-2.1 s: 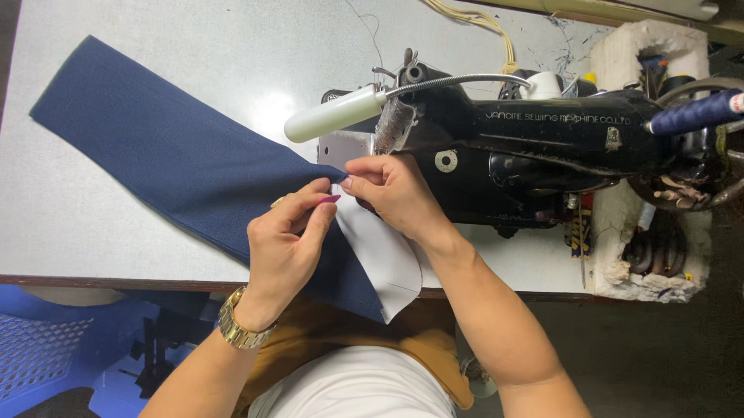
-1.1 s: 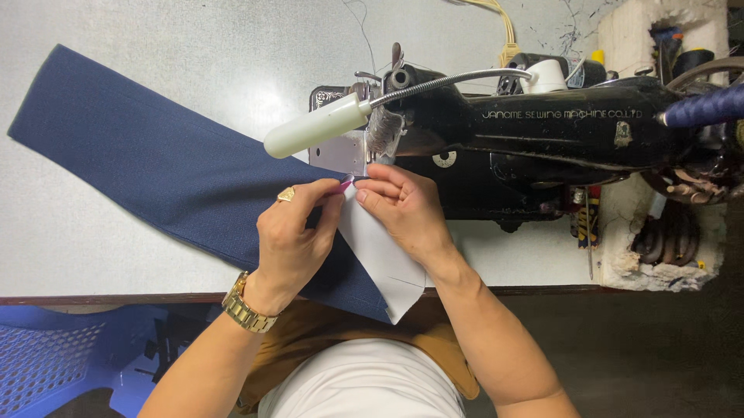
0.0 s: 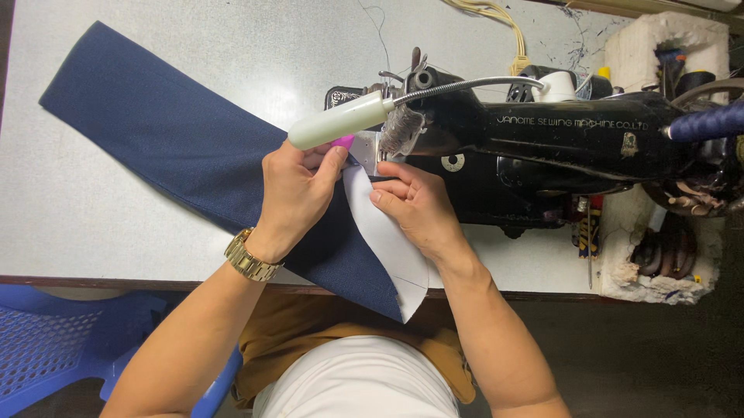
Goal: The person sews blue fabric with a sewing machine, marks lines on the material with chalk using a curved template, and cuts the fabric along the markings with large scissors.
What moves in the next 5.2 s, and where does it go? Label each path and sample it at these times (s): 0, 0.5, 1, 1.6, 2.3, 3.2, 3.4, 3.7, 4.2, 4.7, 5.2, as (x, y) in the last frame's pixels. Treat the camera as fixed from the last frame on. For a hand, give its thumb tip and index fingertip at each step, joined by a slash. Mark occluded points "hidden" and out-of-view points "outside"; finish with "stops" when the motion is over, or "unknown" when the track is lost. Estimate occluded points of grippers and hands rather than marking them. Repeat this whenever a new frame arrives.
navy blue fabric sleeve with white lining: (215, 163) (212, 161) (211, 162) (223, 167) (223, 167) (247, 211) (194, 208) outside outside outside outside
pink tailor's chalk: (344, 142) (371, 193) (341, 198) (304, 204) (381, 300) (466, 236) (466, 236) hidden hidden hidden hidden
left hand: (337, 144)/(335, 135) (360, 196)/(369, 190) (353, 196)/(365, 195) (292, 208)/(286, 190) (370, 297)/(383, 284) (88, 137)/(71, 142) outside outside unknown
right hand: (373, 196)/(378, 168) (376, 196)/(382, 172) (377, 199)/(384, 176) (434, 240)/(438, 227) (387, 282)/(375, 280) (380, 243)/(400, 230) (367, 248)/(379, 261) (127, 327)/(170, 324) outside outside outside

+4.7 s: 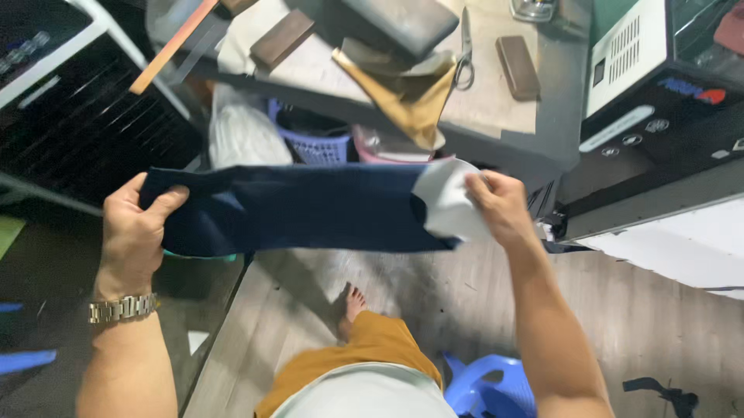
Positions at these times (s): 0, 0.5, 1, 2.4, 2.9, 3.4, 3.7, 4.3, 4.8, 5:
navy blue fabric sleeve with white lining: (314, 209) (246, 181) (208, 201) outside outside outside outside outside outside outside
dark padded sleeve pressing board: (389, 21) (389, 21) (389, 21) (224, 183) (178, 164) (239, 211) (267, 198) hidden hidden hidden
left hand: (185, 187)/(183, 183) (168, 152)/(160, 152) (32, 204)/(36, 211) (143, 202)/(148, 198) outside (134, 232)/(124, 249) (190, 228)/(179, 233) (176, 180)/(193, 180) outside outside
right hand: (466, 175)/(480, 199) (296, 150)/(307, 164) (280, 134)/(285, 140) (171, 117)/(172, 111) (129, 147)/(142, 148) (216, 170)/(226, 168) (221, 146)/(230, 147) (154, 45)/(164, 49) (1, 98)/(5, 86) outside

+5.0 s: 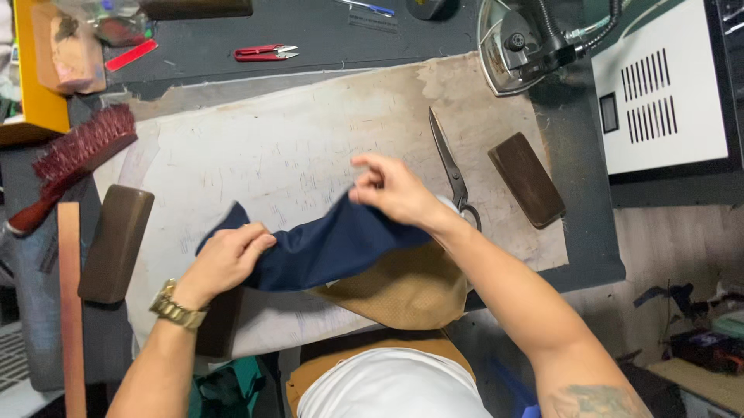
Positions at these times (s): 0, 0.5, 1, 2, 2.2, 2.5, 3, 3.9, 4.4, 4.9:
navy blue fabric sleeve with white lining: (325, 246) (281, 191) (297, 222) (301, 225) (294, 218) (299, 217) (288, 203) (250, 179) (293, 192) (293, 192)
tan pressing cloth: (401, 290) (392, 274) stops
left hand: (271, 236)/(268, 247) (256, 187)/(250, 165) (276, 202)/(274, 206) (311, 191)/(303, 186) (294, 159)/(291, 160) (294, 172)/(285, 177) (278, 160)/(264, 166) (306, 157)/(311, 133) (64, 211)/(72, 205) (117, 189)/(94, 194)
right hand: (353, 195)/(347, 163) (378, 255)/(384, 243) (361, 243)/(359, 237) (377, 203)/(381, 182) (371, 211)/(374, 196) (370, 231)/(363, 221) (363, 216)/(358, 208) (373, 226)/(378, 205) (446, 190)/(443, 182) (268, 119)/(264, 114)

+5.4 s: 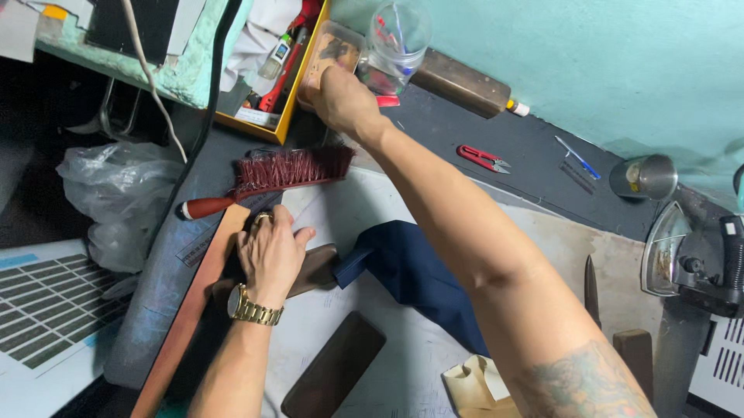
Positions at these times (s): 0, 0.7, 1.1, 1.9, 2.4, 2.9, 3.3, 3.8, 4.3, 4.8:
pink tailor's chalk: hidden (621, 298) (605, 356) (544, 394) (540, 397) (536, 391) stops
clear curved ruler: hidden (428, 183) (457, 214) (501, 262) (513, 276) stops
left hand: (312, 231)/(288, 223) (393, 198)/(397, 198) (597, 286)/(588, 286) (523, 315)/(529, 305) (514, 340)/(522, 324) (511, 349)/(527, 336) (502, 344)/(517, 326) stops
right hand: (304, 92)/(328, 94) (618, 301)/(617, 301) (604, 361)/(603, 347) (548, 400)/(544, 398) (542, 402)/(539, 401) (537, 396)/(536, 397) stops

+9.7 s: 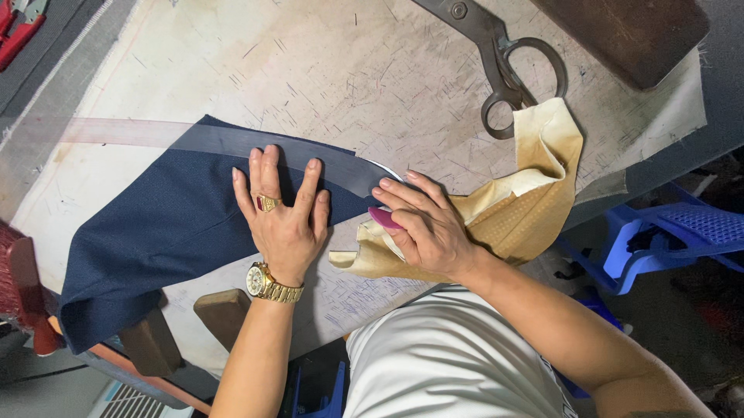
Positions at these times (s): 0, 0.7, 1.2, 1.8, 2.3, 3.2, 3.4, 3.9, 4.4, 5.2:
pink tailor's chalk: (384, 218) (384, 215) (384, 214) (382, 178) (249, 119) (364, 144) (334, 137) (382, 155) (362, 155) (418, 179)
clear curved ruler: (207, 138) (207, 138) (207, 137) (190, 143) stops
left hand: (324, 188)/(321, 161) (323, 188)/(322, 161) (320, 188)/(321, 159) (357, 178)/(313, 167) (353, 178)/(313, 172) (353, 177)/(313, 168) (352, 181)/(313, 166) (357, 176)/(314, 165) stops
right hand: (384, 225)/(391, 222) (384, 221)/(389, 220) (384, 221)/(389, 219) (385, 187)/(375, 170) (251, 126)/(259, 127) (370, 150)/(379, 160) (339, 147)/(342, 152) (387, 164)/(396, 173) (363, 163)/(361, 159) (424, 186)/(419, 183)

